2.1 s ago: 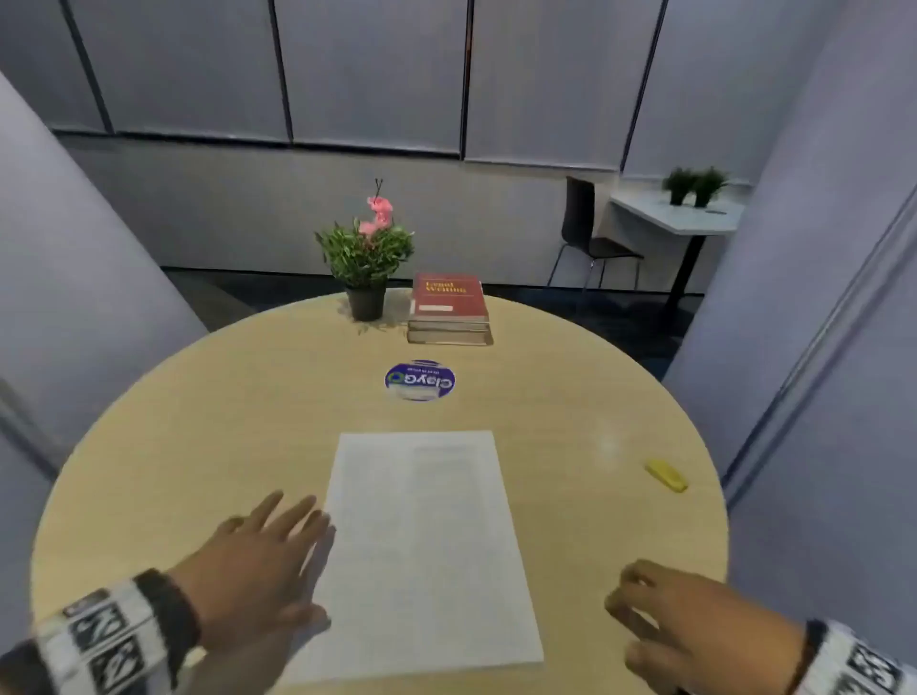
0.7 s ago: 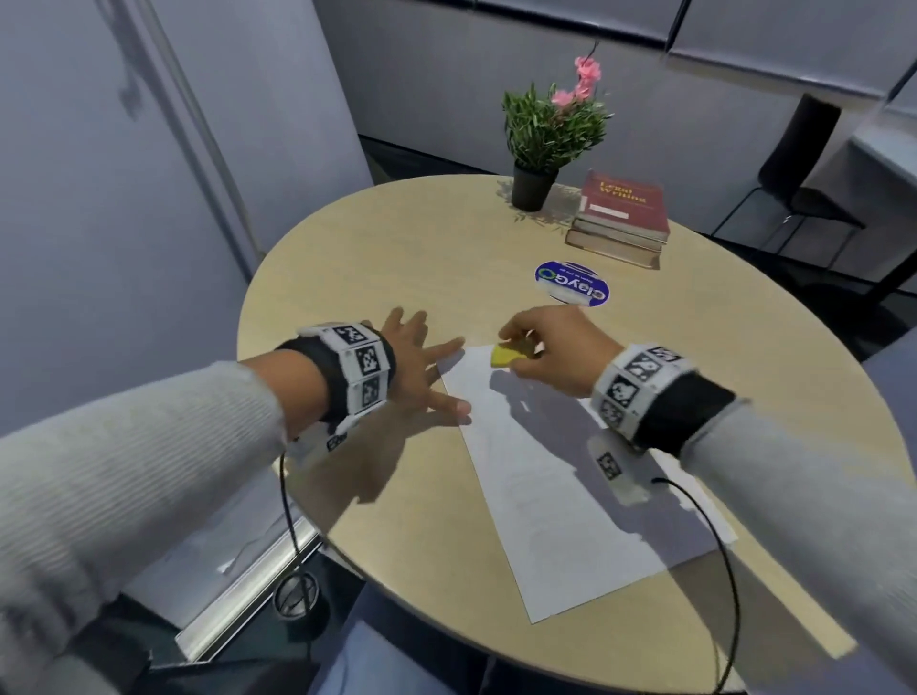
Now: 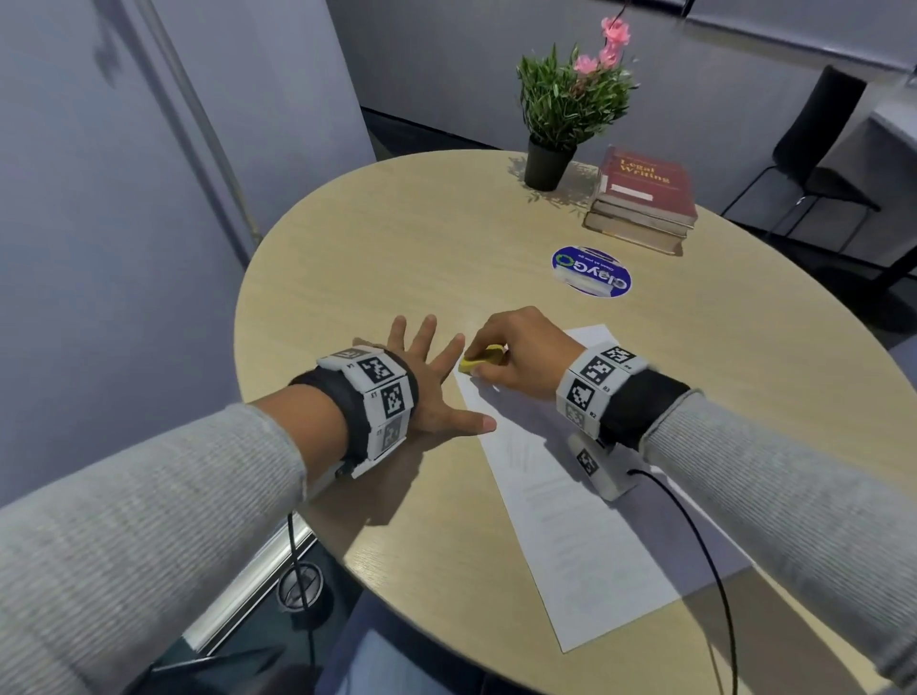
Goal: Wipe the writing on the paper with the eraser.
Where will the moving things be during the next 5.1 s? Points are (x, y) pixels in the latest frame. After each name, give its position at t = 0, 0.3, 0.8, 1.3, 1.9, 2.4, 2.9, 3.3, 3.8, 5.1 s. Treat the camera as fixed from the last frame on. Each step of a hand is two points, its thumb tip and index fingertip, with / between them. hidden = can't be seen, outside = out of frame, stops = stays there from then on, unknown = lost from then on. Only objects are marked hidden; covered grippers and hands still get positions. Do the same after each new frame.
yellow eraser: (480, 360) (479, 365) (479, 371) (491, 338) (487, 365) (485, 387) (482, 371) (478, 374) (472, 385) (498, 365)
left hand: (492, 423)/(460, 334) (491, 423)/(460, 333) (490, 424)/(460, 335) (492, 421)/(457, 331) (497, 443)/(458, 348) stops
right hand: (472, 365)/(468, 357) (471, 368)/(466, 360) (470, 374)/(466, 366) (479, 342)/(479, 337) (470, 365)/(475, 361) (478, 390)/(473, 380) (485, 370)/(477, 360) (483, 371)/(472, 363) (479, 382)/(466, 376) (498, 369)/(490, 356)

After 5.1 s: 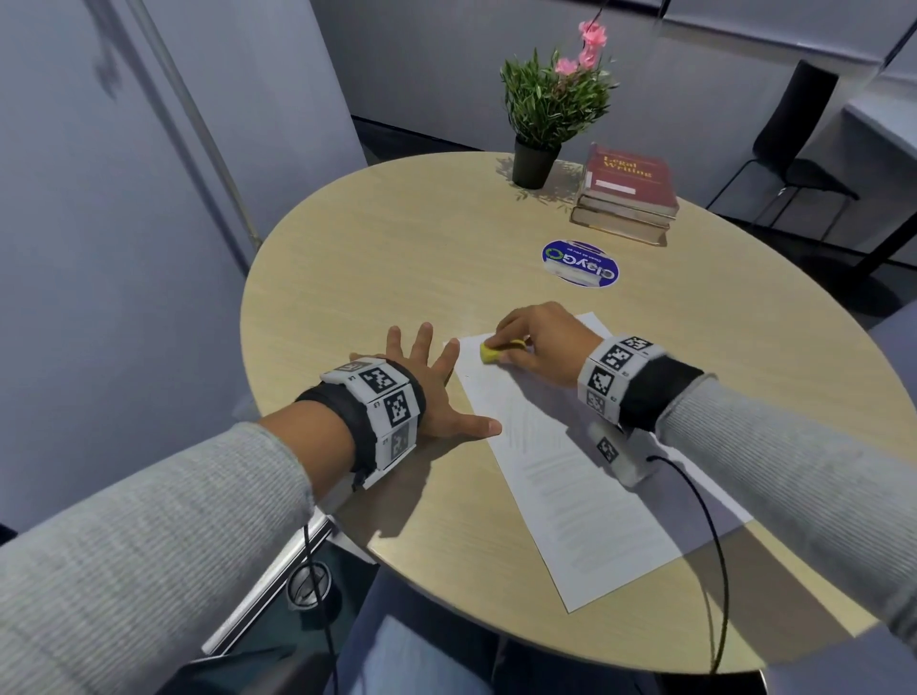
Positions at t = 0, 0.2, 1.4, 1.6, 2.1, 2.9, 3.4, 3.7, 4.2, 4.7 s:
yellow eraser: (494, 351) (478, 383) (503, 351) (491, 383) (509, 355) (499, 367) (491, 363) (500, 360) (500, 382) (493, 390)
left hand: (499, 426)/(455, 339) (497, 425)/(453, 338) (507, 428)/(474, 338) (505, 428)/(473, 338) (504, 428)/(474, 338) (519, 433)/(478, 334) (517, 436)/(484, 336) (518, 437)/(482, 337) (516, 437)/(479, 336) (513, 447)/(480, 336)
right hand: (495, 356)/(486, 345) (483, 381)/(472, 373) (497, 353)/(495, 348) (489, 385)/(484, 382) (507, 358)/(503, 353) (499, 367)/(494, 362) (484, 364)/(482, 360) (493, 363)/(492, 360) (500, 382)/(494, 378) (495, 392)/(487, 388)

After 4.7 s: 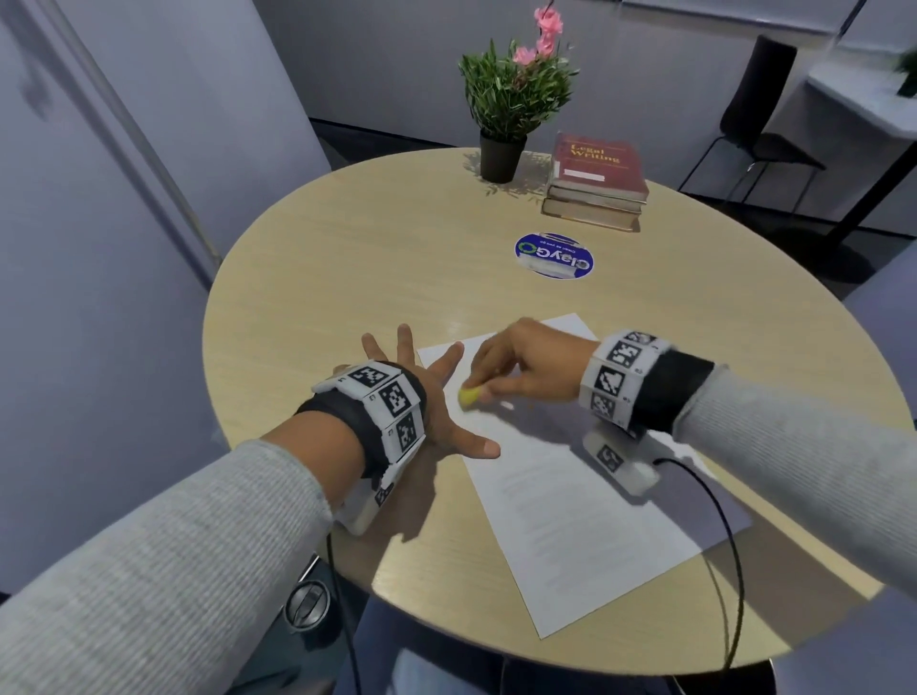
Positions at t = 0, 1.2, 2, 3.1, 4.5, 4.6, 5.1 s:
yellow eraser: (471, 396) (461, 403) (478, 413) (495, 352) (500, 367) (500, 370) (470, 434)
left hand: (496, 453)/(455, 340) (501, 468)/(457, 338) (494, 465)/(453, 341) (490, 462)/(457, 341) (492, 490)/(457, 362) stops
right hand: (473, 397)/(465, 394) (464, 403)/(450, 399) (481, 412)/(469, 406) (496, 352)/(491, 349) (498, 370)/(494, 365) (502, 371)/(494, 365) (472, 434)/(464, 430)

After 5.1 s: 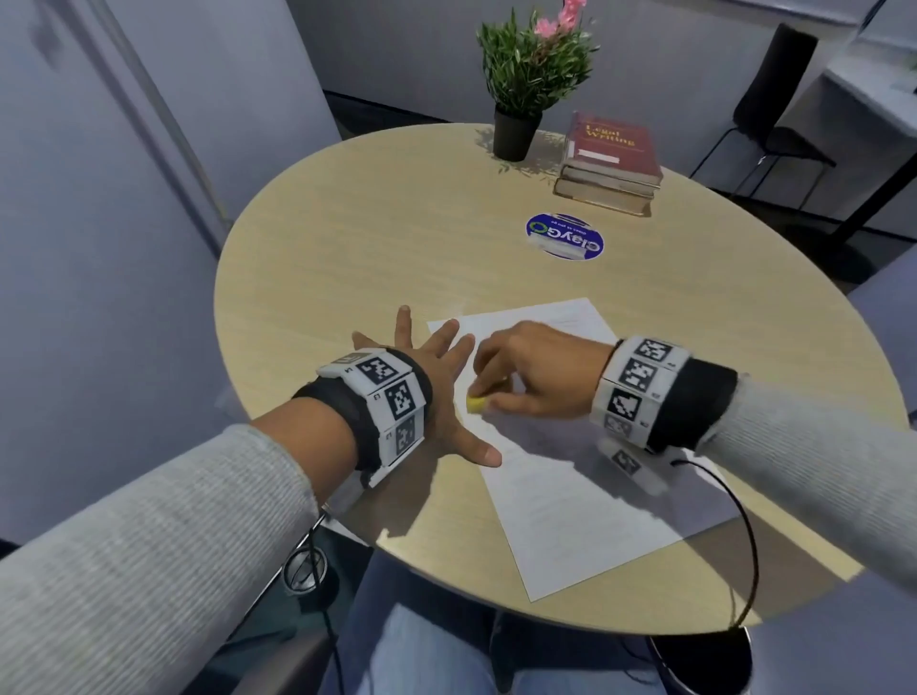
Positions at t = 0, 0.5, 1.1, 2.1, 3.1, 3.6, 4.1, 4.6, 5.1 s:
yellow eraser: (479, 404) (500, 360) (496, 387) (495, 423) (493, 420) (498, 420) (520, 348) (525, 357) (507, 407)
left hand: (500, 462)/(471, 337) (499, 458)/(472, 336) (494, 467)/(470, 336) (494, 468)/(468, 336) (494, 469)/(470, 336) (494, 467)/(471, 337) (519, 463)/(485, 343) (507, 468)/(494, 340) (496, 478)/(491, 340)
right hand: (481, 404)/(473, 400) (497, 365)/(489, 361) (496, 394)/(486, 388) (497, 426)/(483, 422) (495, 422)/(484, 420) (495, 425)/(487, 421) (516, 351)/(511, 346) (518, 364)/(512, 358) (505, 410)/(498, 411)

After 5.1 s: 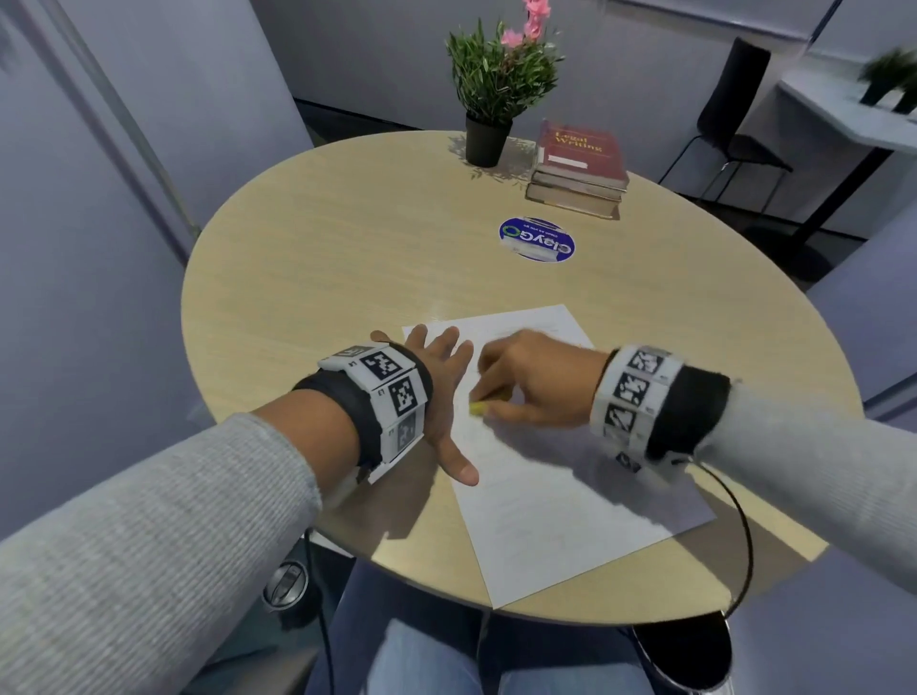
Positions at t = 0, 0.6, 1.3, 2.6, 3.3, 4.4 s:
yellow eraser: (481, 407) (479, 387) (479, 449) (504, 391) (514, 382) (518, 404)
left hand: (472, 477)/(466, 341) (471, 478)/(468, 343) (473, 478)/(466, 341) (474, 477)/(465, 339) (506, 470)/(484, 350) (505, 469)/(485, 344)
right hand: (480, 409)/(473, 411) (473, 394)/(468, 392) (481, 462)/(474, 463) (502, 397)/(495, 395) (512, 387)/(503, 380) (511, 409)/(501, 406)

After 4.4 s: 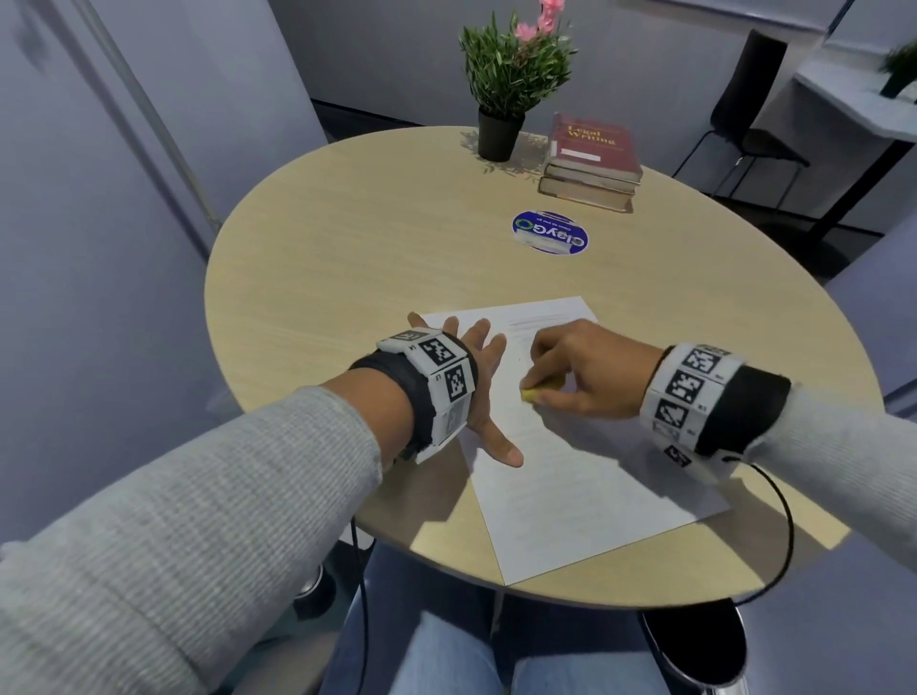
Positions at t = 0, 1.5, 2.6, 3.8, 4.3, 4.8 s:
yellow eraser: (534, 391) (549, 435) (659, 419) (552, 339) (532, 333) (518, 356)
white sheet of paper: (556, 430) (556, 430) (600, 437) (594, 455) stops
left hand: (521, 455)/(500, 334) (528, 456)/(501, 331) (475, 393)/(490, 347) (496, 409)/(513, 307) (490, 416)/(508, 307) (489, 419)/(507, 307)
right hand: (527, 397)/(517, 394) (542, 441)/(532, 436) (657, 431)/(628, 404) (544, 342)/(539, 327) (524, 336)/(519, 330) (513, 356)/(506, 354)

